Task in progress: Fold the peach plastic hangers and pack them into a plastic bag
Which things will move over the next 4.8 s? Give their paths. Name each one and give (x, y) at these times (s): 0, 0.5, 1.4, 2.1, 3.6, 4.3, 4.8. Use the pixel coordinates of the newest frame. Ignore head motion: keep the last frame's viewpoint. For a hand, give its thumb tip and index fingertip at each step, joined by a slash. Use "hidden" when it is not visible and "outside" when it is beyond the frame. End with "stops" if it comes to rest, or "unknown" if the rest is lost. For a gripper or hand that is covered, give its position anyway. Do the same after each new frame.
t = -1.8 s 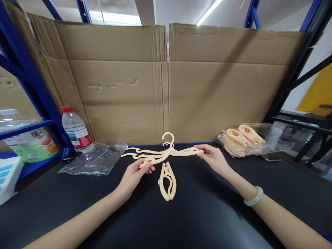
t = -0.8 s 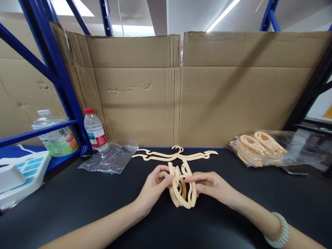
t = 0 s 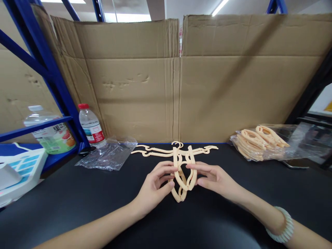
peach folding hanger: (178, 191) (178, 191) (178, 191) (175, 175) (175, 174) (174, 177) (174, 177)
peach folding hanger: (185, 172) (184, 172) (189, 173) (192, 179) stops
left hand: (176, 183)/(180, 172) (179, 187)/(183, 170) (178, 191)/(185, 171) (177, 197)/(188, 194) (176, 194)/(186, 193) (161, 171)/(167, 168) (165, 173)/(172, 171)
right hand: (198, 182)/(186, 167) (198, 192)/(185, 168) (200, 182)/(188, 171) (196, 196)/(187, 174) (194, 197)/(188, 174) (206, 163)/(201, 158) (205, 163)/(200, 150)

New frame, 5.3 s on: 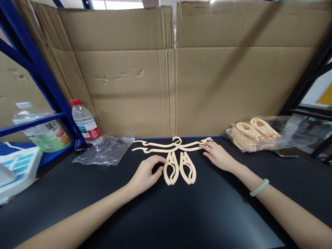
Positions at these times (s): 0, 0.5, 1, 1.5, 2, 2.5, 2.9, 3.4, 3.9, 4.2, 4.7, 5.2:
peach folding hanger: (176, 147) (181, 147) (185, 136) (175, 146) (176, 147) (175, 147) (175, 147) (180, 174) (176, 184) (179, 183) (183, 183) (183, 185)
left hand: (162, 167)/(169, 164) (161, 166)/(168, 164) (154, 158)/(153, 149) (161, 163)/(159, 148) (161, 160)/(161, 155) (161, 160)/(162, 155) (160, 158)/(158, 150) (164, 160)/(161, 157) (172, 167)/(169, 162) (173, 169)/(169, 164) (176, 175)/(174, 170) (178, 176)/(179, 171)
right hand: (204, 153)/(198, 147) (204, 152)/(203, 155) (207, 146)/(206, 147) (203, 151)/(202, 152) (208, 148)/(202, 147) (207, 148)/(198, 144) (203, 149)/(200, 143) (201, 151)/(202, 147) (191, 170)/(190, 173) (194, 174)/(186, 173) (194, 183)/(181, 176) (195, 187)/(194, 183)

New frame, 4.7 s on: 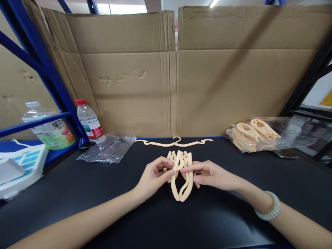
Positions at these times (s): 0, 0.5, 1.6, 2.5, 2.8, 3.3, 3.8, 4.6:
peach folding hanger: (182, 178) (181, 179) (206, 166) (202, 165) stops
peach folding hanger: (174, 144) (174, 144) (174, 144) (174, 144) (174, 144) (174, 144) (184, 144) (189, 134)
left hand: (176, 173)/(174, 168) (177, 174)/(178, 169) (181, 201)/(190, 178) (179, 198)/(186, 175) (178, 194)/(185, 173) (177, 186)/(186, 175) (176, 186)/(185, 175) (164, 164)/(168, 160)
right hand: (193, 180)/(181, 173) (193, 184)/(193, 181) (197, 160)/(197, 162) (193, 179)/(192, 154) (200, 153)/(199, 144) (201, 151)/(196, 143) (205, 149)/(201, 148) (210, 143)/(210, 145)

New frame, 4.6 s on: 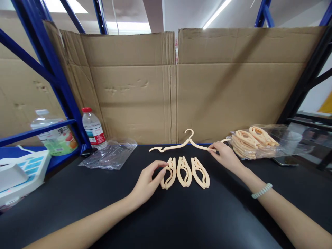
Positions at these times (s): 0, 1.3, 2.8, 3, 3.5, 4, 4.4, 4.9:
peach folding hanger: (189, 141) (178, 150) (180, 182) (179, 182) (178, 181) (180, 188) (207, 161) (214, 172)
left hand: (165, 170)/(169, 167) (165, 168)/(166, 162) (173, 176)/(173, 173) (173, 177)/(174, 170) (172, 173)/(174, 166) (175, 180)/(176, 172) (172, 177)/(175, 171) (176, 193)/(183, 179)
right hand: (210, 149)/(210, 151) (209, 150)/(207, 149) (193, 174)/(196, 168) (191, 184)/(186, 182) (191, 190)/(184, 181) (191, 193)/(181, 187) (206, 156)/(207, 162) (214, 163)/(215, 164)

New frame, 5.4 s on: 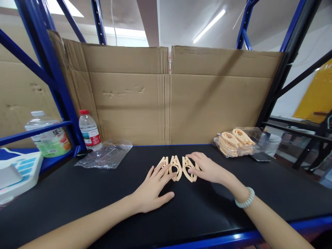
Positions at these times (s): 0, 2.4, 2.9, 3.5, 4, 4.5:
peach folding hanger: (162, 166) (159, 152) stops
peach folding hanger: (175, 168) (170, 151) stops
peach folding hanger: (189, 169) (181, 152) stops
peach folding hanger: (199, 166) (192, 152) stops
clear plastic bag: (105, 155) (105, 155) (105, 155) (102, 155) (153, 140) (183, 173)

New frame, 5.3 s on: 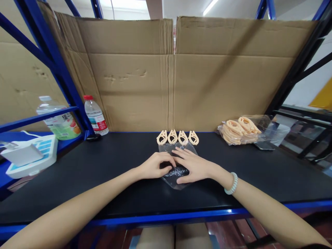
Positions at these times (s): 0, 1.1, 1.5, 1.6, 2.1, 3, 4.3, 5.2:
peach folding hanger: (193, 138) (198, 138) (203, 143) (206, 144) (214, 154) (195, 176) (193, 165) (194, 164)
clear plastic bag: (178, 165) (181, 163) (182, 163) (182, 163) (184, 164) (184, 162) (181, 159) (182, 159)
left hand: (173, 168)/(176, 168) (165, 176)/(178, 169) (171, 176)/(180, 170) (173, 175)/(181, 170) (174, 175)/(182, 174) (175, 176)/(185, 174) (173, 177)/(187, 177) (172, 179)/(191, 185)
right hand: (178, 184)/(170, 159) (205, 143)/(192, 138) (203, 148)/(199, 140) (211, 152)/(203, 141) (221, 159)/(215, 159) (207, 194)/(197, 185) (189, 181)/(184, 176) (195, 178)/(191, 177)

